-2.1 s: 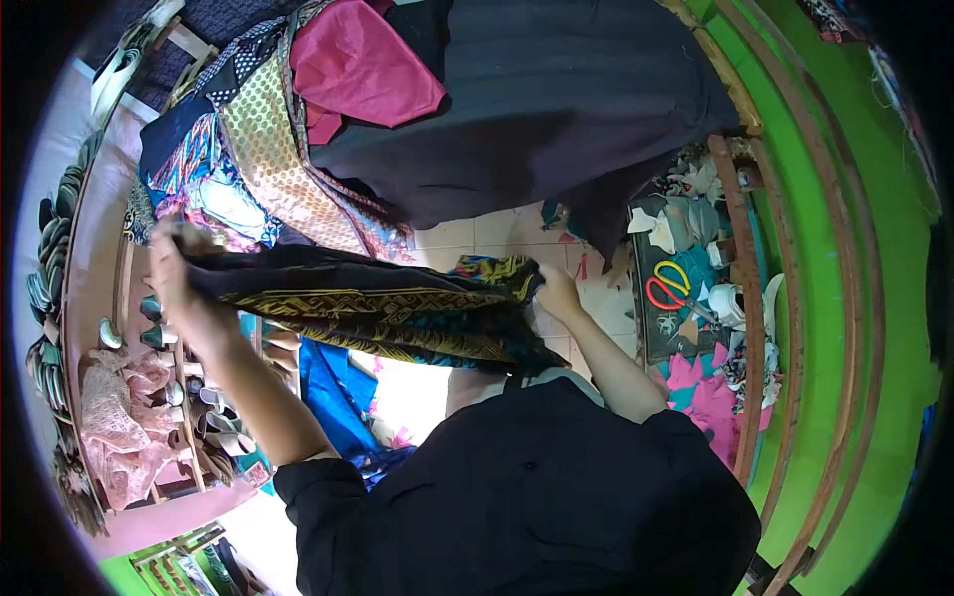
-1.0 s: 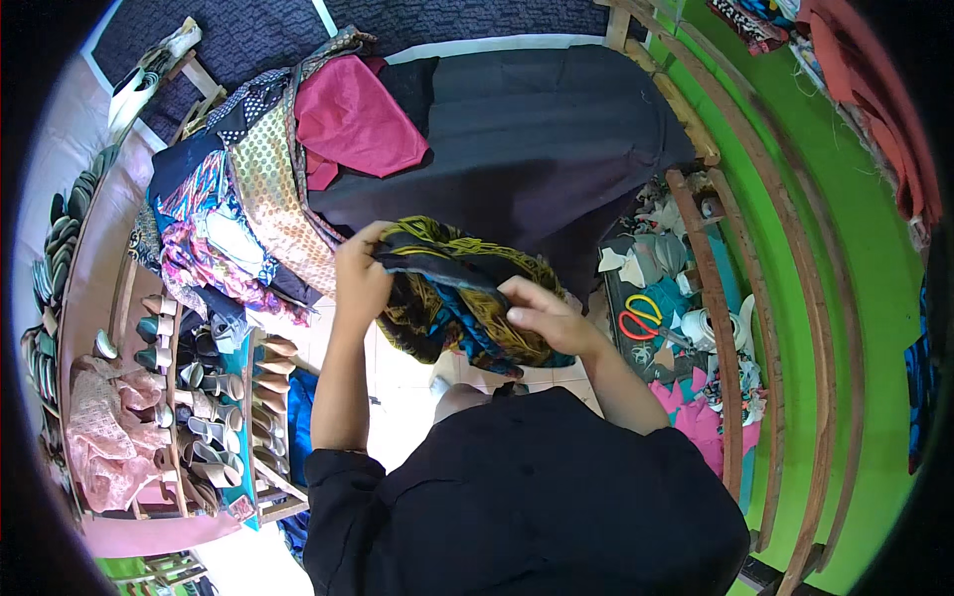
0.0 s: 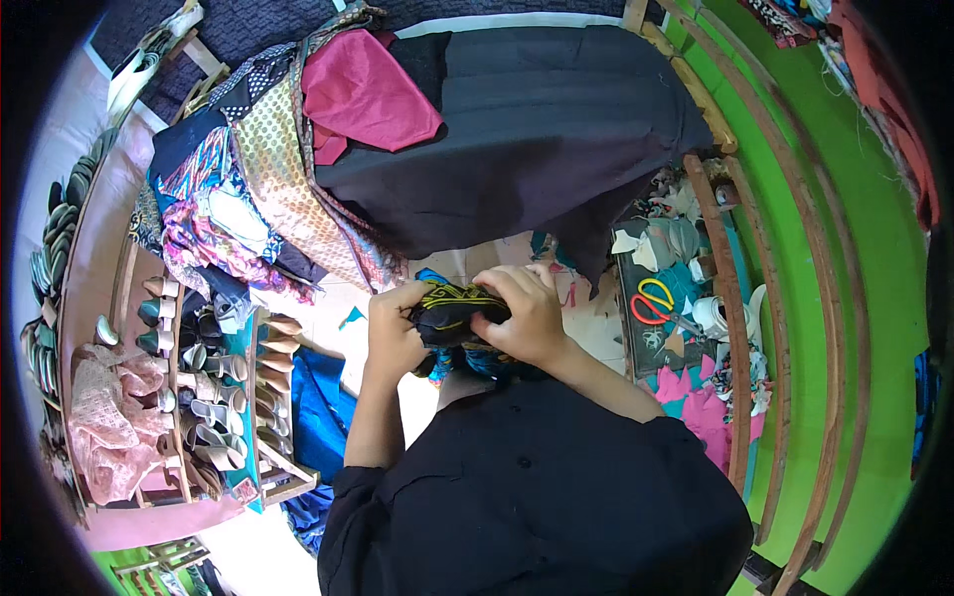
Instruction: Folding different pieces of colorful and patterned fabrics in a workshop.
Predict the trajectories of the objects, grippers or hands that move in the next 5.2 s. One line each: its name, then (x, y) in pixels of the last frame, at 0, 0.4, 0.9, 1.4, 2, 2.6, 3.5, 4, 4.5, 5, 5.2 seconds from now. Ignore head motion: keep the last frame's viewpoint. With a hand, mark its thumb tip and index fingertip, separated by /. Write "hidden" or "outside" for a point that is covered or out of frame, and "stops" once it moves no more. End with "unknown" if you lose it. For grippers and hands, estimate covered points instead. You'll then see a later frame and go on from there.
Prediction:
blue floral fabric with black and gold border: (459, 320) (438, 317) (436, 302) (445, 293) (478, 297) (496, 282) (476, 286) (475, 282) (496, 266) (514, 292) (523, 316)
left hand: (444, 313)/(438, 296) (308, 294)/(309, 286) (293, 265)/(297, 260) (304, 248)/(308, 243) (342, 248)/(344, 250) (363, 246)/(369, 238) (287, 239)/(286, 228) (435, 300)/(424, 291) (488, 295)/(490, 276) (470, 359)/(498, 349) (503, 384)/(519, 381)
right hand: (477, 315)/(485, 286) (576, 274)/(568, 262) (629, 297)/(612, 288) (622, 302)/(619, 295) (646, 311)/(646, 306) (672, 255)/(679, 266) (693, 166)/(685, 164) (523, 283)/(523, 273) (515, 294)/(517, 278) (567, 240)/(565, 231) (501, 270)/(519, 229)

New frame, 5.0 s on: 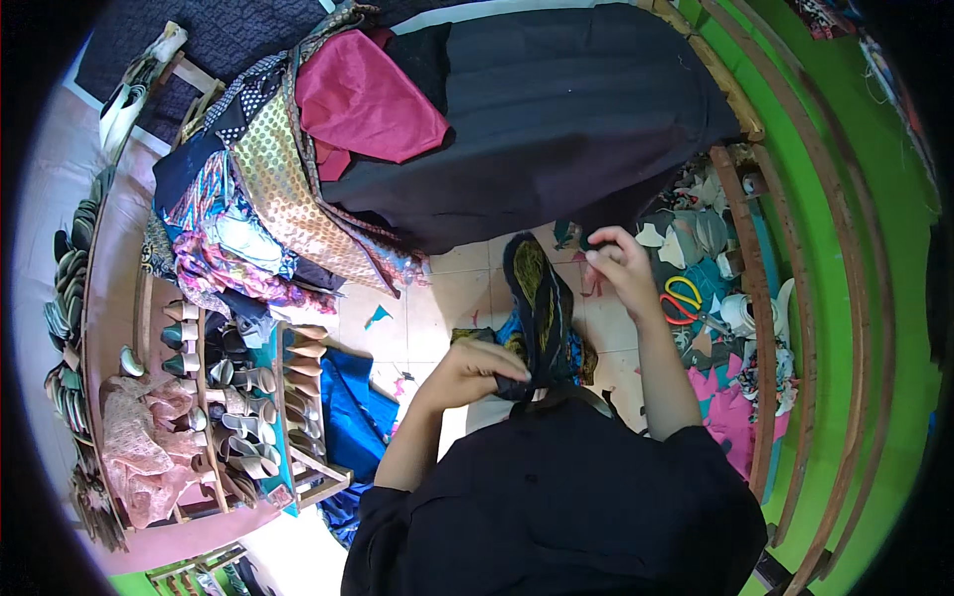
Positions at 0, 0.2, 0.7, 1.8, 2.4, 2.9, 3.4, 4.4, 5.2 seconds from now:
blue floral fabric with black and gold border: (537, 316) (546, 344) (520, 375) (500, 258) (520, 222) (513, 245) (507, 206) (491, 49) (506, 93)
left hand: (493, 385)/(521, 376) (526, 414)/(542, 411) (506, 438)/(522, 439) (308, 231)/(307, 219) (291, 199)/(298, 189) (306, 209)/(313, 201) (267, 126)/(277, 140) outside (419, 166)/(395, 161)
right hand: (592, 253)/(590, 242) (524, 276)/(541, 231) (500, 340)/(495, 301) (697, 158)/(675, 146) (753, 140)/(734, 124) (724, 189)/(710, 179) (726, 95)/(720, 86) outside (664, 119)/(678, 114)

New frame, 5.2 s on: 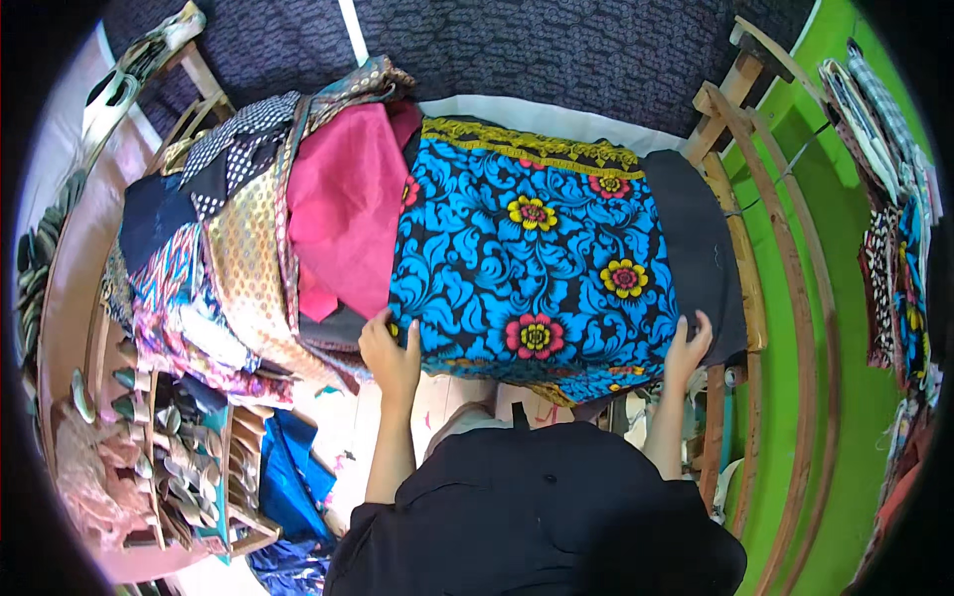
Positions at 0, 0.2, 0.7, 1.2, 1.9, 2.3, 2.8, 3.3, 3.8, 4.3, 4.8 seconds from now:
blue floral fabric with black and gold border: (529, 261) (531, 274) (537, 284) (537, 289) (508, 429) outside outside (441, 494) (453, 472) (450, 479) (457, 498)
left hand: (414, 325)/(388, 311) (411, 327)/(382, 318) (394, 330)/(391, 328) (409, 356)/(414, 356) (294, 424)/(307, 413) (220, 523)/(235, 506) (196, 533)/(207, 525) (265, 387)/(273, 375) (262, 379)/(275, 375) (260, 376)/(276, 374) (281, 410)/(288, 402)
right hand: (680, 318)/(695, 311) (656, 343)/(678, 338) (678, 348)/(667, 357) (674, 353)/(664, 346) (721, 462)/(712, 452) (728, 576)/(721, 562) (714, 576)/(709, 563) (668, 439)/(656, 453) (661, 460)/(666, 442) (662, 444)/(662, 436) (668, 465)/(670, 459)

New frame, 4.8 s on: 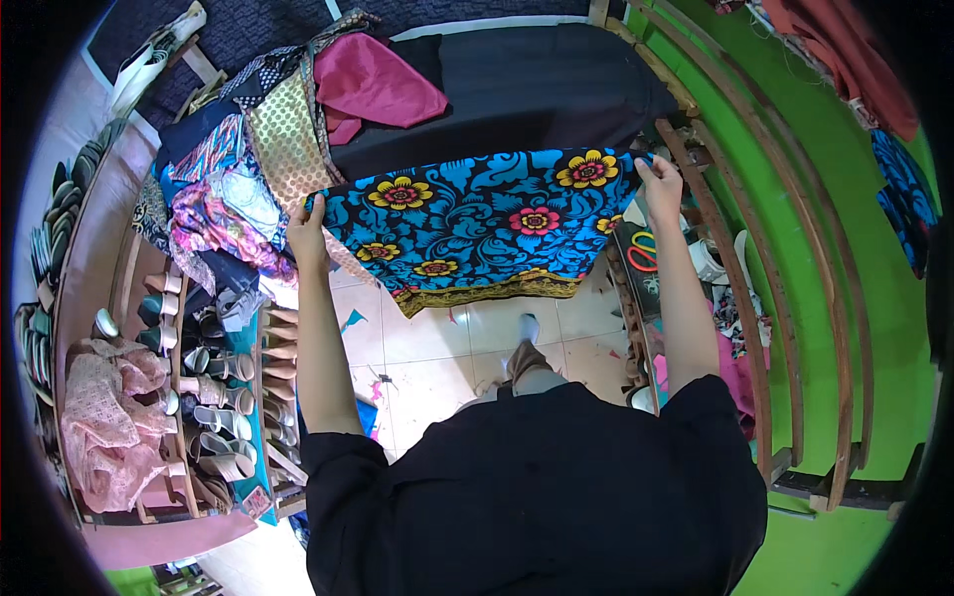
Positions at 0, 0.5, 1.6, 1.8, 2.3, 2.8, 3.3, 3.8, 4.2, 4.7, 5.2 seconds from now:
blue floral fabric with black and gold border: (477, 226) (491, 136) outside (499, 8) outside outside (507, 32) (517, 68) (515, 73) (516, 88) (513, 93)
left hand: (319, 195)/(324, 195) (321, 89)/(327, 94) outside outside outside outside outside (415, 105)/(425, 97) (408, 112)/(414, 105) (498, 81)/(490, 65) (476, 68)/(468, 51)
right hand: (639, 160)/(640, 160) (671, 78)/(667, 65) outside outside outside outside outside (637, 81)/(630, 79) (637, 98)/(639, 96) (527, 79)/(527, 69) (587, 73)/(608, 75)

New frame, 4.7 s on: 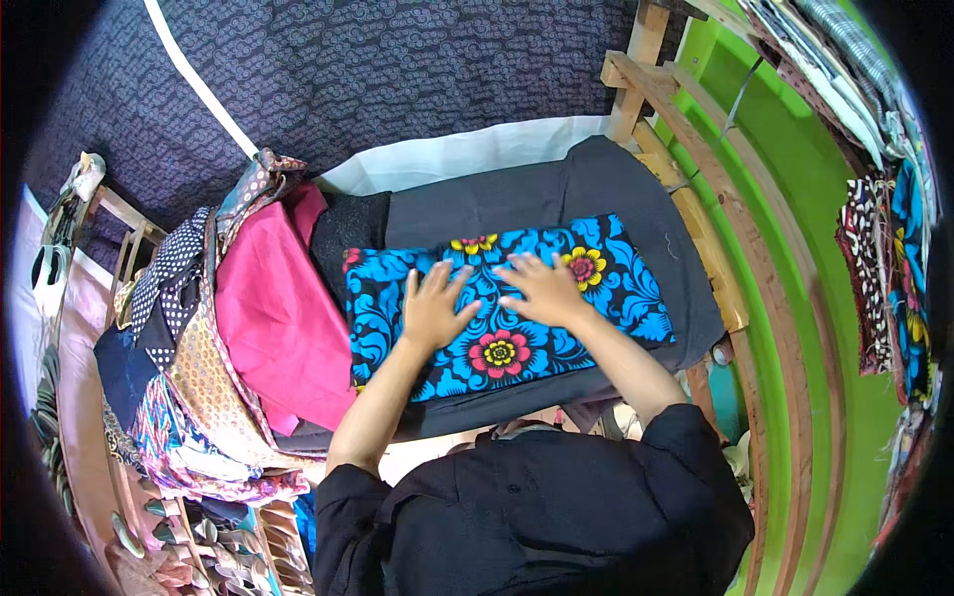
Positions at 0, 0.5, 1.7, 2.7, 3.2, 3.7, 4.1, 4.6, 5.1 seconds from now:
blue floral fabric with black and gold border: (499, 310) (495, 308) (460, 319) (517, 294) (535, 212) (551, 219) (525, 335) (512, 367) (507, 340)
left hand: (471, 301)/(460, 266) (438, 279)/(424, 244) (490, 310)/(491, 295) (539, 214)/(526, 226) (433, 41)/(452, 69) (410, 266)/(430, 266) (435, 406)/(431, 387) (414, 424)/(414, 416) (449, 306)/(429, 304)
right hand: (516, 291)/(516, 262) (603, 248)/(630, 238) (550, 348)/(571, 287) (567, 336)/(565, 332) (665, 132)/(657, 116) (643, 309)/(671, 266) (610, 426)/(624, 378) (610, 426)/(612, 413) (584, 292)/(591, 291)

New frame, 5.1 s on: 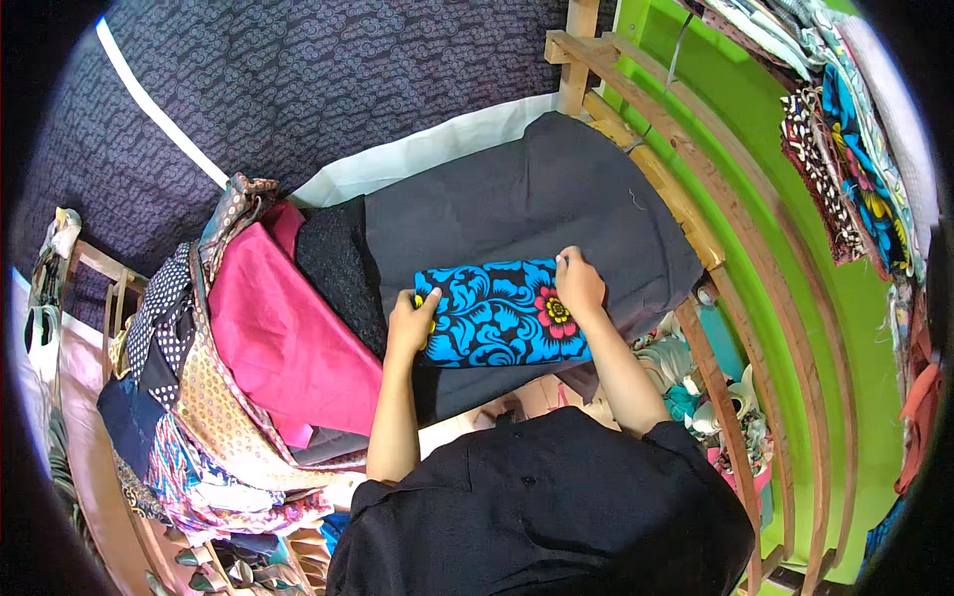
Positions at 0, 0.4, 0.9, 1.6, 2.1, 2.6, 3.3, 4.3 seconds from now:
blue floral fabric with black and gold border: (499, 313) (502, 314) (520, 318) (745, 473) (815, 559) hidden hidden hidden
left hand: (439, 290)/(419, 293) (445, 291)/(434, 303) (496, 323)/(475, 284) (642, 513)/(691, 426) (758, 589)/(802, 520) unknown
right hand: (564, 255)/(570, 254) (557, 284)/(581, 280) (551, 369)/(591, 259) (741, 522)/(771, 483) (768, 595)/(821, 588) unknown

